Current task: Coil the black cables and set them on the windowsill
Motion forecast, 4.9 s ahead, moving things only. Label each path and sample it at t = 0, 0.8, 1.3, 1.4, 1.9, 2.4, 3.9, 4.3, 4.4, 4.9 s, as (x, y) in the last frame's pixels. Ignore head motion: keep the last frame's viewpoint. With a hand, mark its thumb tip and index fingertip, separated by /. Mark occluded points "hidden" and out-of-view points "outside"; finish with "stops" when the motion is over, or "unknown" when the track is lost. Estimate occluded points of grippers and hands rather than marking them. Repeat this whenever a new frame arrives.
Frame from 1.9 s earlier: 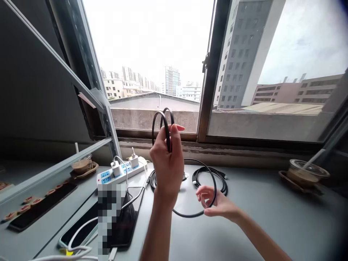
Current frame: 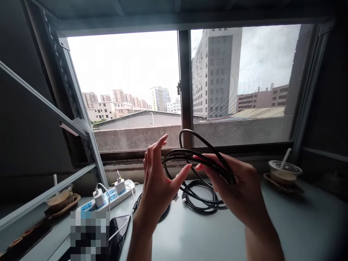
black HDMI cable: (200, 163) (181, 167) (194, 172) (189, 169) (194, 155) (186, 157) (189, 162) (197, 161) (195, 164) (193, 166)
left hand: (187, 166)/(167, 138) (160, 153)/(154, 180) (184, 169)/(186, 184) unknown
right hand: (203, 168)/(196, 161) (197, 158)/(193, 171) (191, 160)/(183, 159) (185, 165)/(180, 163) (193, 168)/(188, 172) (191, 168)/(184, 167) unknown

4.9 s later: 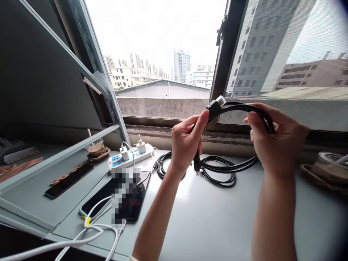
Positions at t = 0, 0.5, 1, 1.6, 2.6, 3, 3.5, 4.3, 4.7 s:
black HDMI cable: (234, 136) (235, 135) (227, 151) (227, 146) (239, 152) (236, 152) (235, 158) (219, 167) (219, 167)
left hand: (206, 114)/(213, 121) (184, 109)/(191, 122) (211, 122)/(215, 135) (200, 112)/(212, 132) (215, 114)/(200, 136) (221, 120)/(204, 137) (223, 154)/(218, 156) (213, 162)/(209, 163) (208, 152)/(204, 160)
right hand: (247, 113)/(247, 105) (255, 110)/(246, 112) (240, 120)/(230, 118) (237, 115)/(228, 111) (240, 126)/(237, 111) (233, 123)/(233, 116) (237, 137)/(237, 137) (221, 152)/(221, 152) (220, 151)/(221, 151)

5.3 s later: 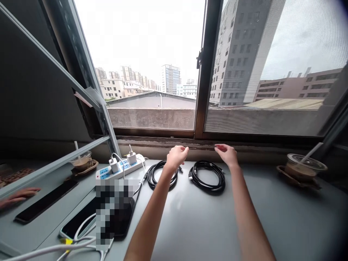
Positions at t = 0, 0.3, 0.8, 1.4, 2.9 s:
black HDMI cable: (162, 175) (162, 175) (163, 175) (157, 164) (178, 144)
left hand: (189, 148)/(188, 154) (194, 150)/(193, 155) (181, 169)/(176, 167) (164, 151)/(161, 153) (160, 123)/(164, 123)
right hand: (215, 147)/(216, 146) (229, 135)/(228, 132) (230, 132)/(230, 130) (207, 144)/(205, 143) (200, 135)/(195, 128)

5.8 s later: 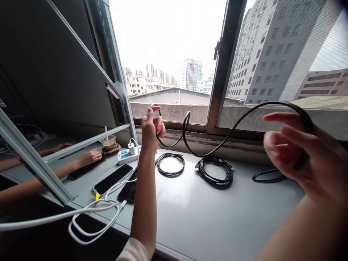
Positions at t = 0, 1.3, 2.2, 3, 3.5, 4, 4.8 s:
black HDMI cable: (212, 141) (199, 127) (214, 133) (201, 134) (208, 131) (203, 132) (199, 123)
left hand: (152, 106)/(161, 110) (194, 114)/(193, 140) (225, 138)/(211, 142) (187, 115)/(177, 133) (195, 121)/(184, 136) unknown
right hand: (274, 127)/(261, 119) (195, 136)/(207, 118) (221, 121)/(221, 115) (211, 121)/(211, 116) (227, 113)/(226, 116) (214, 123)/(215, 121) (205, 123)/(223, 100)

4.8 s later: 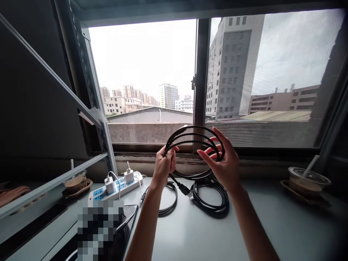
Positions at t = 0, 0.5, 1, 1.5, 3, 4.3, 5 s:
black HDMI cable: (194, 152) (197, 166) (199, 168) (197, 171) (189, 183) (195, 178) (195, 180)
left hand: (178, 145)/(177, 151) (185, 150)/(185, 156) (188, 145)/(192, 157) (181, 144)/(177, 169) (180, 145)/(174, 167) (184, 145)/(177, 166) (182, 148)/(175, 167)
right hand: (200, 152)/(213, 129) (202, 154)/(203, 140) (207, 148)/(201, 143) (201, 151)/(199, 145) (187, 164)/(182, 158) (199, 159)/(195, 152) (209, 148)/(201, 145)

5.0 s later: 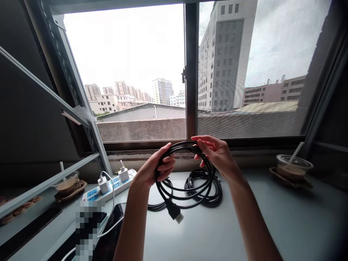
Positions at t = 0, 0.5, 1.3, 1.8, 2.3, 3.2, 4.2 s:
black HDMI cable: (185, 175) (183, 175) (192, 157) (196, 151) (198, 156) (206, 181) (207, 185)
left hand: (171, 144)/(164, 163) (172, 146)/(159, 163) (186, 150)/(180, 152) (185, 153)/(184, 159) (187, 154)/(186, 166) (196, 181)/(196, 174) (194, 180)/(188, 179)
right hand: (197, 143)/(191, 140) (198, 141)/(193, 137) (204, 138)/(200, 132) (212, 135)/(208, 130) (212, 141)/(211, 131) (218, 178)/(218, 168) (219, 180)/(216, 174)

